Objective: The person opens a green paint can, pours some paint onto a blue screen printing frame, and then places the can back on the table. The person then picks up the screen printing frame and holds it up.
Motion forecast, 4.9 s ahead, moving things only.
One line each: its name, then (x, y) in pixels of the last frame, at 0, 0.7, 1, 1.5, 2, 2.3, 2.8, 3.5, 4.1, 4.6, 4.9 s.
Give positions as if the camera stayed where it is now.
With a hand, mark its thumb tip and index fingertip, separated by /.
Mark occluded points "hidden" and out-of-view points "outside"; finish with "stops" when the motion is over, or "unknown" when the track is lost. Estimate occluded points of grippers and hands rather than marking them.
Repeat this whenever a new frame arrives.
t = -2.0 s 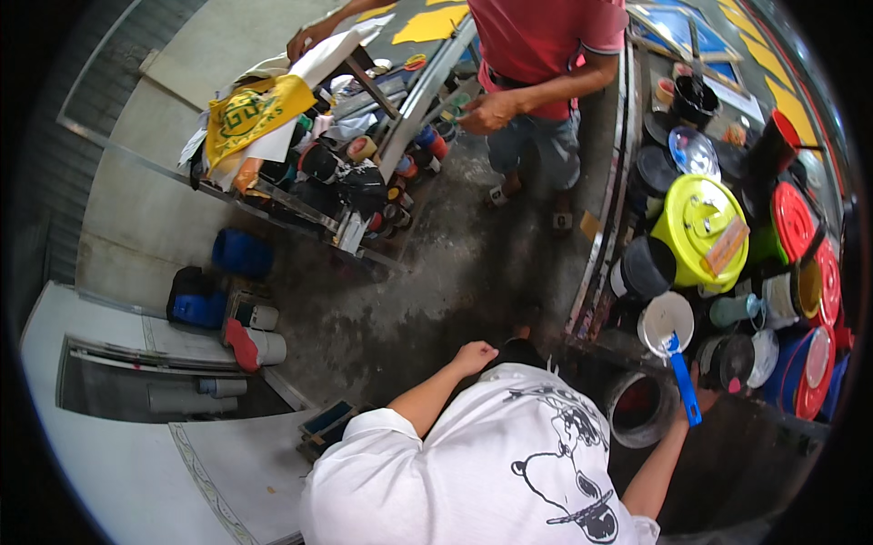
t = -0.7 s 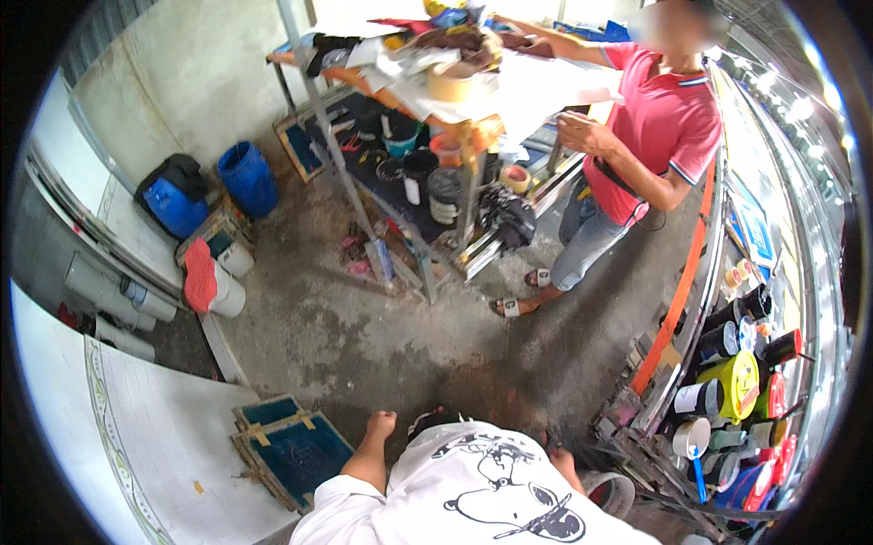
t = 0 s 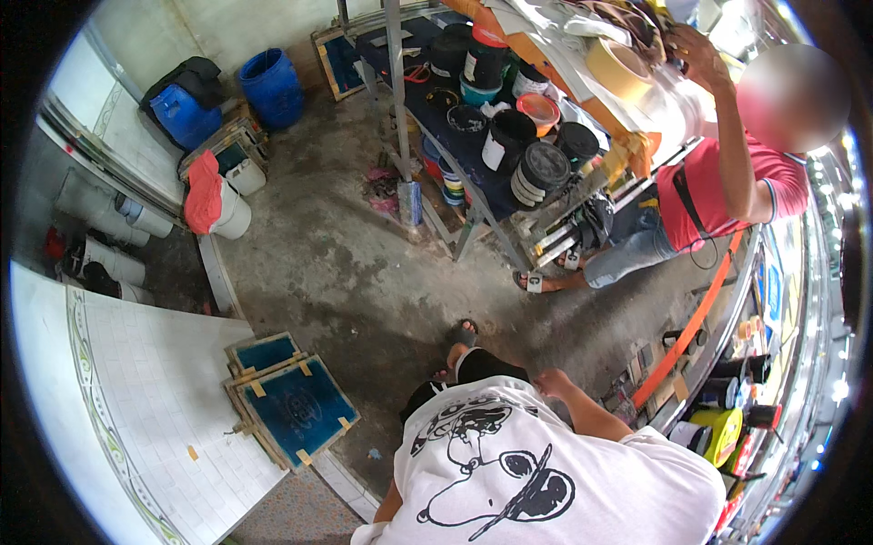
left hand: (404, 435)/(405, 440) (362, 341)/(360, 347) (335, 334)/(332, 331) (337, 256)/(338, 268) (331, 309)/(328, 315) (320, 299)/(319, 301) (325, 290)/(326, 294) (335, 269)/(333, 278) (336, 271)/(338, 274) (334, 278)/(336, 280) (326, 281)/(324, 280)
right hand: (537, 390)/(539, 386) (529, 340)/(529, 344) (487, 353)/(484, 354) (471, 360)/(471, 363) (464, 373)/(466, 371) (460, 346)/(463, 346) (438, 354)/(440, 358) (436, 349)/(439, 355) (445, 349)/(447, 354) (440, 361)/(446, 363) (442, 360)/(446, 366)

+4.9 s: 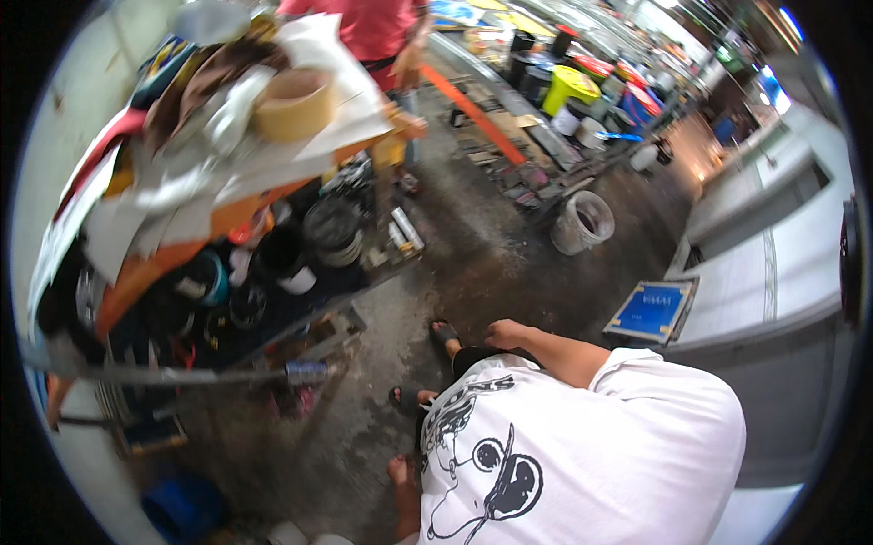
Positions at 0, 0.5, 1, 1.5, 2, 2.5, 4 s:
left hand: (407, 456)/(408, 458) (379, 410)/(372, 407) (458, 333)/(458, 330) (486, 294)/(483, 293) (508, 220)/(502, 219) (493, 88)/(484, 88) (495, 47)/(479, 35)
right hand: (487, 341)/(490, 337) (530, 344)/(531, 343) (575, 349)/(575, 353) (567, 388)/(564, 393) (608, 286)/(605, 289) (604, 196)/(602, 204) (567, 231)/(565, 235)

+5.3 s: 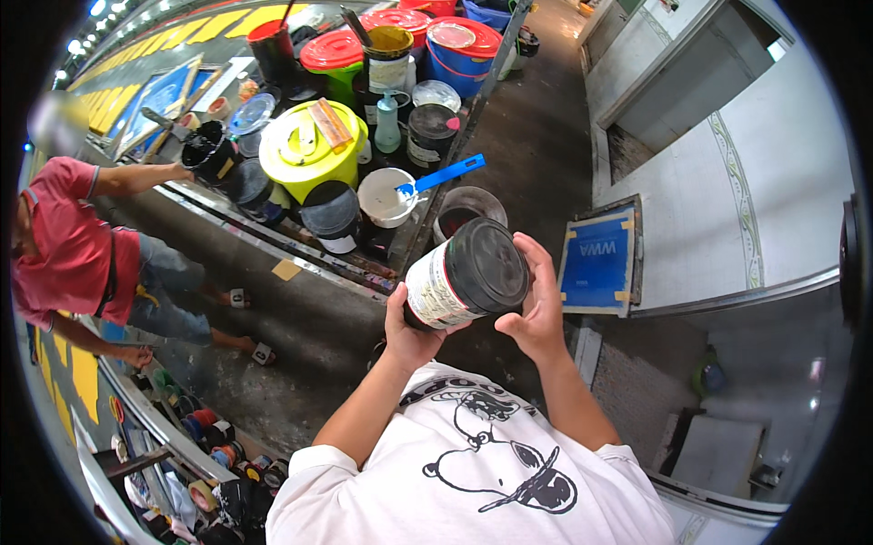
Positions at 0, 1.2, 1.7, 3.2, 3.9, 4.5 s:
black can of green paint: (454, 282) (455, 279) (408, 292) (361, 398) (324, 463) (305, 407)
black paint can lid: (491, 264) (471, 255) (429, 258) (309, 114) (309, 136) (309, 136)
left hand: (396, 282)/(441, 264) (407, 291)/(438, 271) (364, 315)/(388, 282) (328, 437)/(316, 396) (295, 513)/(260, 461) (276, 481)/(245, 418)
right hand: (489, 323)/(524, 235) (499, 281)/(454, 237) (453, 300)/(399, 237) (313, 119)/(323, 83) (368, 113)/(372, 80) (496, 190)/(481, 176)

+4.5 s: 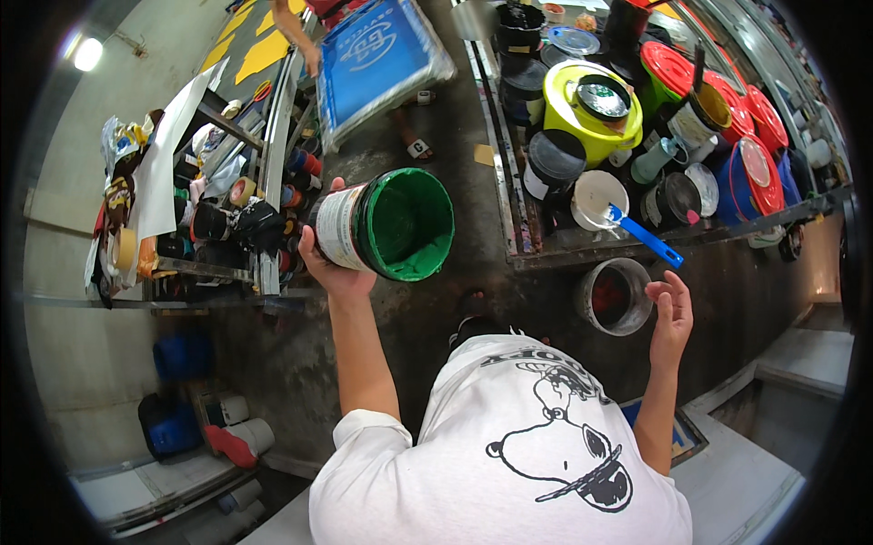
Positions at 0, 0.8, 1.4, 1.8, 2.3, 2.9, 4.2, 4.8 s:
black can of green paint: (382, 226) (484, 289) (311, 410) (338, 458) (334, 509) (282, 532) (215, 401) (197, 414)
blue GRVYCLRS screen printing frame: (378, 61) (378, 61) (319, 198) (303, 257) (222, 452) (195, 480) (222, 401) (225, 374)
left hand: (298, 230)/(340, 181) (440, 264)/(479, 238) (288, 397)/(299, 355) (334, 452)/(342, 416) (321, 501)/(313, 478) (271, 514)/(259, 500) (207, 401)/(219, 395) (192, 420)/(204, 408)
right hand: (663, 293)/(667, 272) (580, 312)/(575, 299) (427, 193)/(422, 201) (433, 241)/(427, 240) (368, 439)/(347, 403) (189, 481)/(187, 479) (297, 442)/(304, 430) (272, 407)/(276, 400)

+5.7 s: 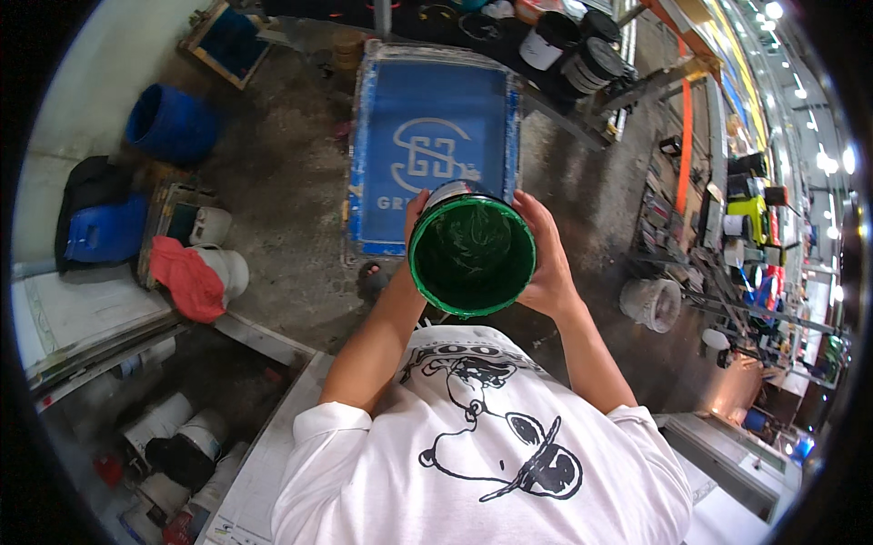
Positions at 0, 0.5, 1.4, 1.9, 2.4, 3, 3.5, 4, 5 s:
black can of green paint: (471, 249) (571, 255) (506, 250) (535, 255) (540, 256) (537, 255) (552, 266) (613, 324) (682, 392)
left hand: (422, 190)/(471, 193) (510, 182)/(556, 196) (440, 203)/(496, 202) (472, 206)/(512, 208) (476, 205)/(516, 207) (479, 206)/(513, 208) (511, 206)/(549, 221) (616, 269)/(628, 292) (696, 369)/(690, 385)
right hand: (486, 287)/(523, 196) (568, 258)/(595, 194) (611, 304)/(612, 249) (610, 328)/(585, 274) (605, 317)/(586, 279) (605, 331)/(585, 288) (622, 353)/(607, 301) (635, 403)/(635, 372) (692, 434)/(692, 421)

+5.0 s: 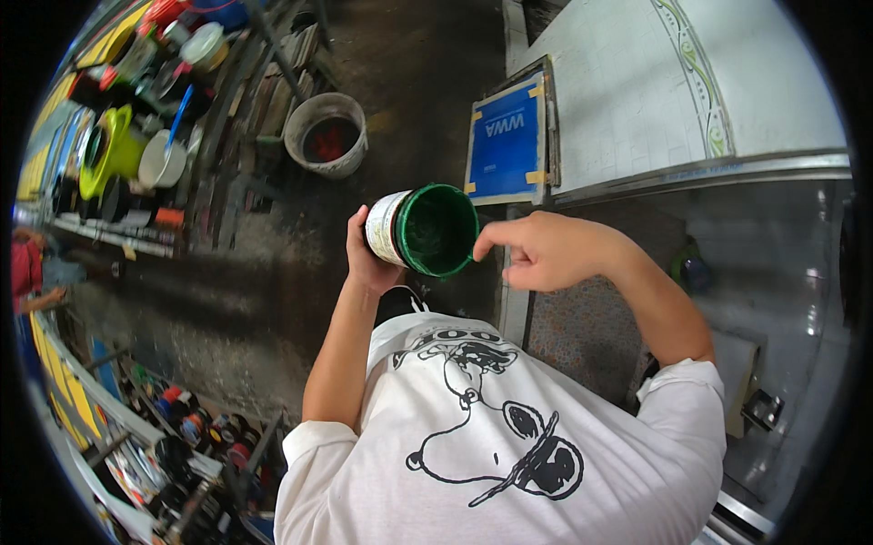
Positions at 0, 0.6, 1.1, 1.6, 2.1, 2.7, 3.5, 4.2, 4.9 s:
black can of green paint: (421, 230) (431, 33) outside outside outside outside outside stops
left hand: (364, 206)/(405, 196) (389, 20)/(417, 22) outside outside outside outside outside stops
right hand: (517, 275)/(484, 255) (510, 25)/(489, 8) outside outside outside outside outside outside outside

